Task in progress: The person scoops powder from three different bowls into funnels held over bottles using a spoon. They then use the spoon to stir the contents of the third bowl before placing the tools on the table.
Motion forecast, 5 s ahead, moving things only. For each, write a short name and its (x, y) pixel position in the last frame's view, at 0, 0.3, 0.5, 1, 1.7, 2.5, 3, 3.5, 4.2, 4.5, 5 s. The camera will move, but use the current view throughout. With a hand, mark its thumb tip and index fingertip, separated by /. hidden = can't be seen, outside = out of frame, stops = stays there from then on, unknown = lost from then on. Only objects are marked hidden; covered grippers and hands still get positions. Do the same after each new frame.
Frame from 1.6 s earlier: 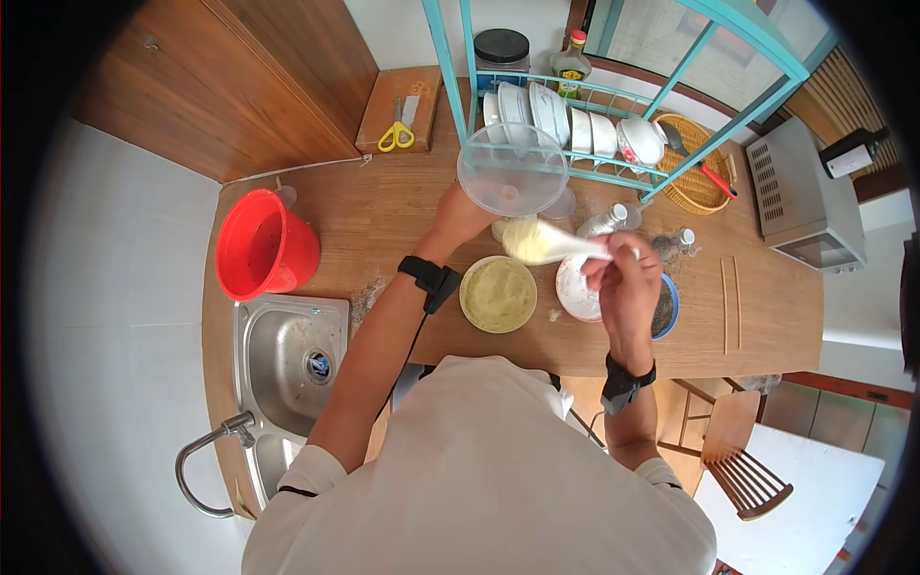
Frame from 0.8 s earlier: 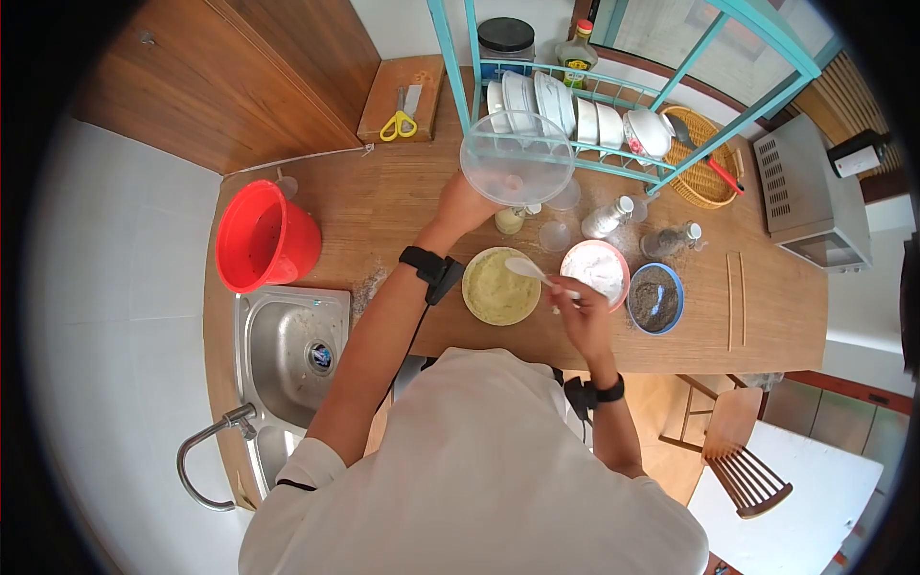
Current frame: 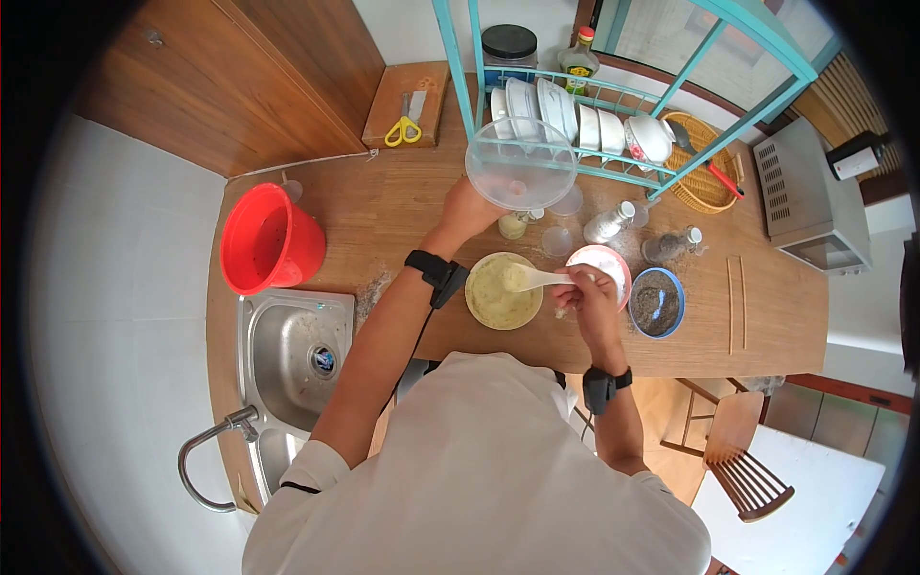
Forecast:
white soup spoon: (540, 279) (584, 210) (554, 188) (558, 283) (521, 300) (560, 176) (539, 287) (534, 293) (532, 289) (527, 299) (526, 306)
right hand: (576, 270)/(560, 271) (636, 221)/(615, 214) (587, 204)/(577, 190) (578, 299)/(572, 288) (548, 296)/(535, 297) (583, 211)/(578, 193) (557, 300)/(551, 292) (547, 308)/(543, 298) (544, 307)/(538, 295) (542, 310)/(537, 299) (544, 302)/(533, 303)

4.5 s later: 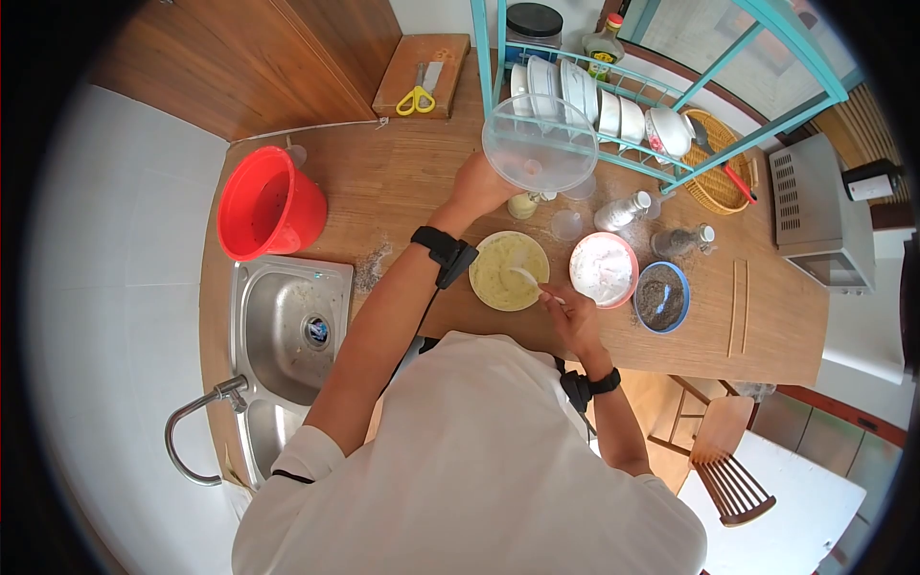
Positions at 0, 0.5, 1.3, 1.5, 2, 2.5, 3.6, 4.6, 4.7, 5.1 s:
white soup spoon: (533, 282) (531, 289) (577, 160) (603, 162) (538, 269) (520, 280) (619, 187) (514, 280) stops
right hand: (548, 294)/(544, 282) (550, 286)/(538, 286) (612, 193)/(601, 174) (611, 227)/(608, 203) (548, 274)/(543, 263) (536, 278)/(526, 277) (643, 245)/(633, 222) (529, 284)/(520, 278) (531, 283)/(521, 280) (544, 280)/(530, 281)

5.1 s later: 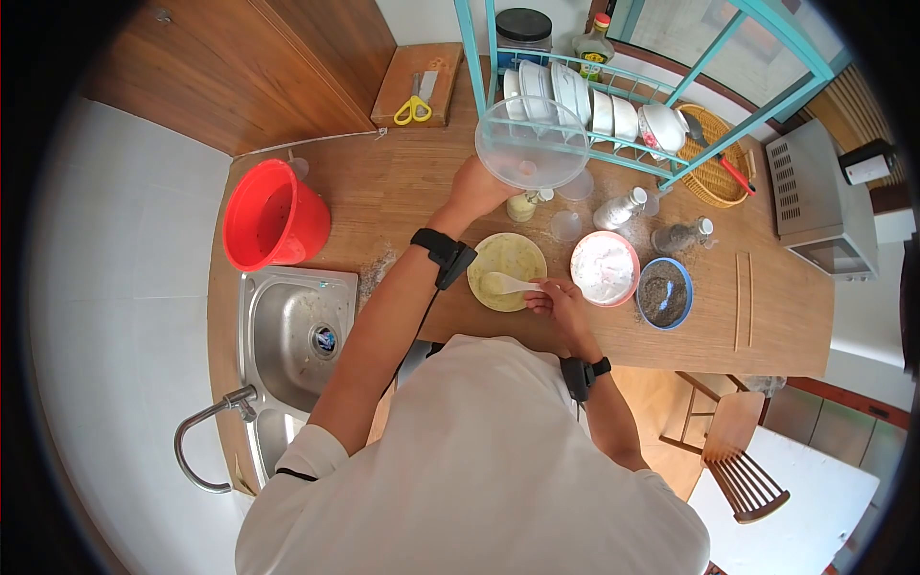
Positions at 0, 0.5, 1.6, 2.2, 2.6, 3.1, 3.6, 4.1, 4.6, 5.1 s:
white soup spoon: (517, 286) (589, 188) (517, 291) (538, 273) (594, 157) (599, 248) (529, 292) (523, 294) (542, 280) (572, 157)
right hand: (545, 281)/(531, 282) (632, 204)/(607, 195) (535, 297)/(528, 290) (574, 269)/(558, 269) (631, 186)/(612, 175) (629, 277)/(622, 259) (544, 301)/(542, 293) (541, 291)/(530, 291) (577, 275)/(561, 276) (605, 189)/(596, 172)

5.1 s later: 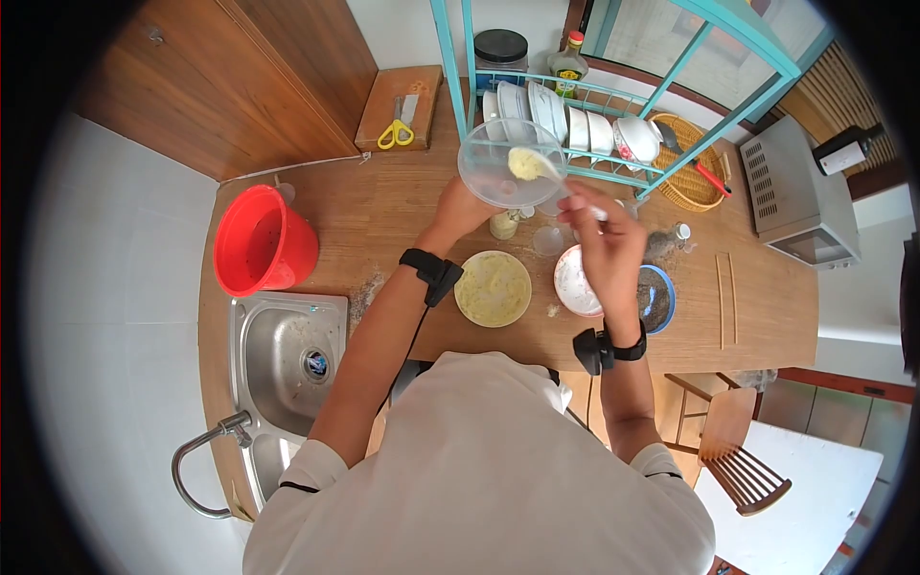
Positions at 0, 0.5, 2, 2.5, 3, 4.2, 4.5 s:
white soup spoon: (551, 175) (594, 262) (506, 309) (566, 258) (566, 170) (515, 297) (518, 298)
large clear plastic funnel: (512, 167) (514, 163) (515, 166) (514, 165) (515, 167) (452, 186) (434, 208)
left hand: (510, 202)/(509, 181) (513, 203)/(507, 182) (513, 201)/(508, 185) (514, 200)/(509, 183) (512, 207)/(506, 184) (451, 225)/(455, 219) (399, 258)/(397, 247)
right hand: (583, 204)/(574, 189) (624, 285)/(618, 270) (524, 306)/(513, 306) (614, 259)/(591, 255) (584, 219)/(580, 194) (536, 299)/(526, 296) (534, 306)/(532, 300)

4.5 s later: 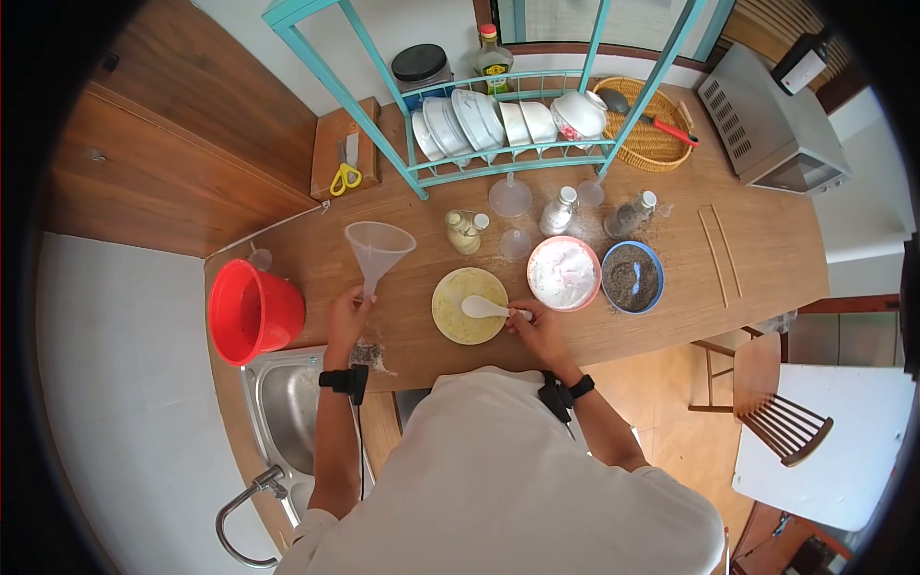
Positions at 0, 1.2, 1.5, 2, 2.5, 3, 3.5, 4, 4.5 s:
large clear plastic funnel: (378, 250) (374, 251) (374, 251) (374, 251) (374, 251) (410, 227) (423, 226) stops
white bottle stopper: (480, 221) (479, 221) (473, 206) (453, 216) stops
left hand: (372, 298)/(369, 288) (457, 243)/(446, 212) (462, 238)/(451, 208) (458, 234)/(450, 220) (400, 241)/(392, 216) (399, 225)/(396, 212) (400, 261)/(386, 240) (431, 366)/(420, 344) (448, 380)/(426, 353)
right hand: (511, 314)/(510, 308) (478, 222)/(483, 210) (474, 211)/(473, 203) (450, 221)/(453, 206) (483, 242)/(487, 218) (532, 304)/(532, 289) (568, 315)/(569, 308) (589, 344)/(593, 330) (578, 355)/(589, 332)

